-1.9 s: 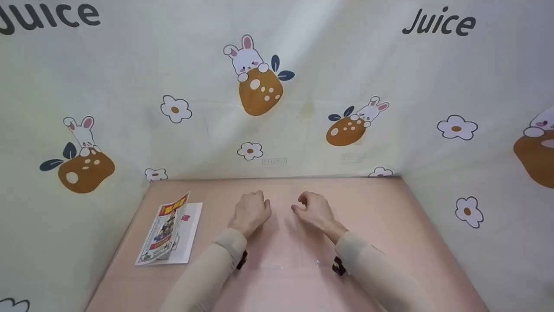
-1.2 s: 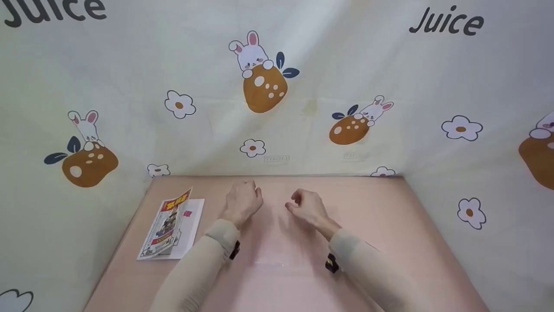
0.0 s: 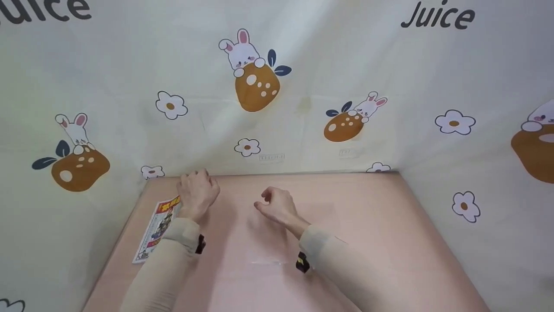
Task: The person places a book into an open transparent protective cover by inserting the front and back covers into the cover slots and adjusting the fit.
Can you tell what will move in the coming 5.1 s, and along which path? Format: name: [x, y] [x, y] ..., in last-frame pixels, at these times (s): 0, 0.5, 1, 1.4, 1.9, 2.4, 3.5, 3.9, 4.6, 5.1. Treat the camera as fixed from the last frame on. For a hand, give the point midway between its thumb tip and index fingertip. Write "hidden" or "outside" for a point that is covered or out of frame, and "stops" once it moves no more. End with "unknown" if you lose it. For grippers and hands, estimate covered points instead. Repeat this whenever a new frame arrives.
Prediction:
paperback book with colorful cover: [159, 227] [159, 227] [178, 229] [175, 229] [174, 229] [171, 229] [179, 214] [187, 208] [198, 208] [209, 206]
left hand: [205, 181] [183, 185] [178, 207] [171, 220] [167, 229] [161, 230] [159, 204] [172, 200] [186, 200] [195, 201]
right hand: [255, 203] [246, 207] [237, 211] [230, 213] [223, 214] [220, 218] [215, 220] [211, 220] [212, 219] [223, 214]

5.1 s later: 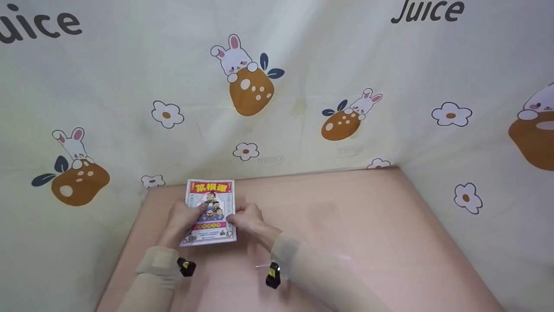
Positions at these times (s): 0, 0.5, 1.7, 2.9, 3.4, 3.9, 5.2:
paperback book with colorful cover: [209, 212] [216, 210] [236, 210] [269, 203] [287, 204] [302, 210] [320, 230]
left hand: [196, 208] [199, 206] [216, 203] [248, 198] [265, 200] [277, 209] [294, 232]
right hand: [225, 220] [232, 218] [251, 214] [285, 206] [299, 205] [314, 211] [332, 230]

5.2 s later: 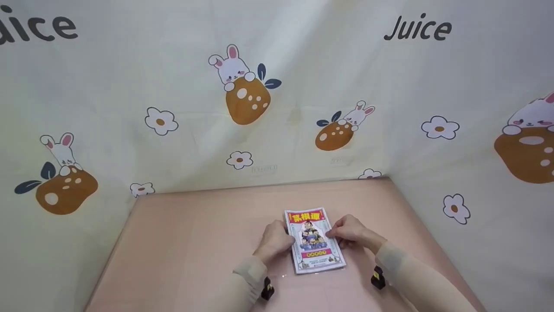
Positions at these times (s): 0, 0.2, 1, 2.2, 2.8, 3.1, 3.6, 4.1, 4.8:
left hand: [287, 242] [286, 240] [299, 240] [306, 222] [283, 228] [265, 234] [261, 234] [257, 231] [261, 235]
right hand: [325, 240] [326, 241] [324, 231] [305, 218] [296, 221] [289, 225] [280, 229] [277, 233] [270, 237]

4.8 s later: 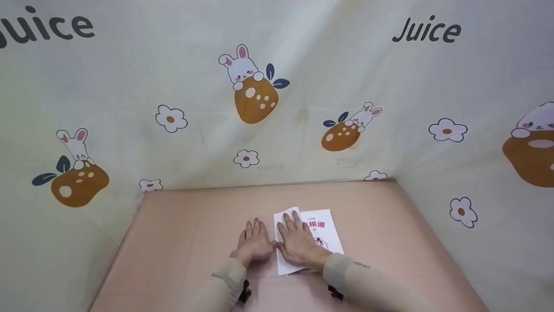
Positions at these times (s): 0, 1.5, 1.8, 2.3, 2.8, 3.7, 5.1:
paperback book with colorful cover: [311, 242] [297, 242] stops
left hand: [265, 233] [264, 236] [265, 236] [267, 235] [273, 231] [302, 242] [309, 249]
right hand: [275, 235] [280, 237] [278, 244] [277, 243] [288, 237] [320, 234] [327, 234]

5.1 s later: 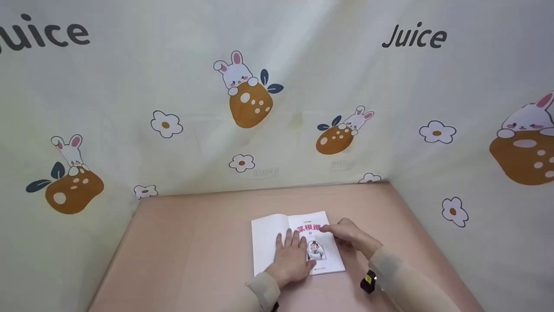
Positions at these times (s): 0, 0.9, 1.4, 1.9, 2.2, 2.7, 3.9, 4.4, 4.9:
paperback book with colorful cover: [296, 244] [295, 243] [294, 243] [293, 243] [291, 242] [287, 241] [282, 240] [277, 242] [274, 244]
left hand: [306, 251] [311, 246] [310, 230] [292, 221] [295, 220] [291, 218] [257, 229] [248, 237] [246, 246]
right hand: [323, 236] [321, 222] [311, 214] [321, 224] [317, 228] [303, 221] [298, 224] [296, 226] [292, 226]

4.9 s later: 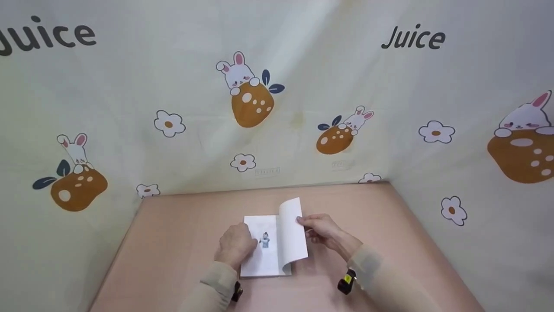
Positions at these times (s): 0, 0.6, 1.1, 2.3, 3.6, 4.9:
left hand: [247, 244] [289, 221] [291, 225] [295, 237] [298, 241] [300, 235]
right hand: [292, 225] [288, 224] [303, 223] [305, 236] stops

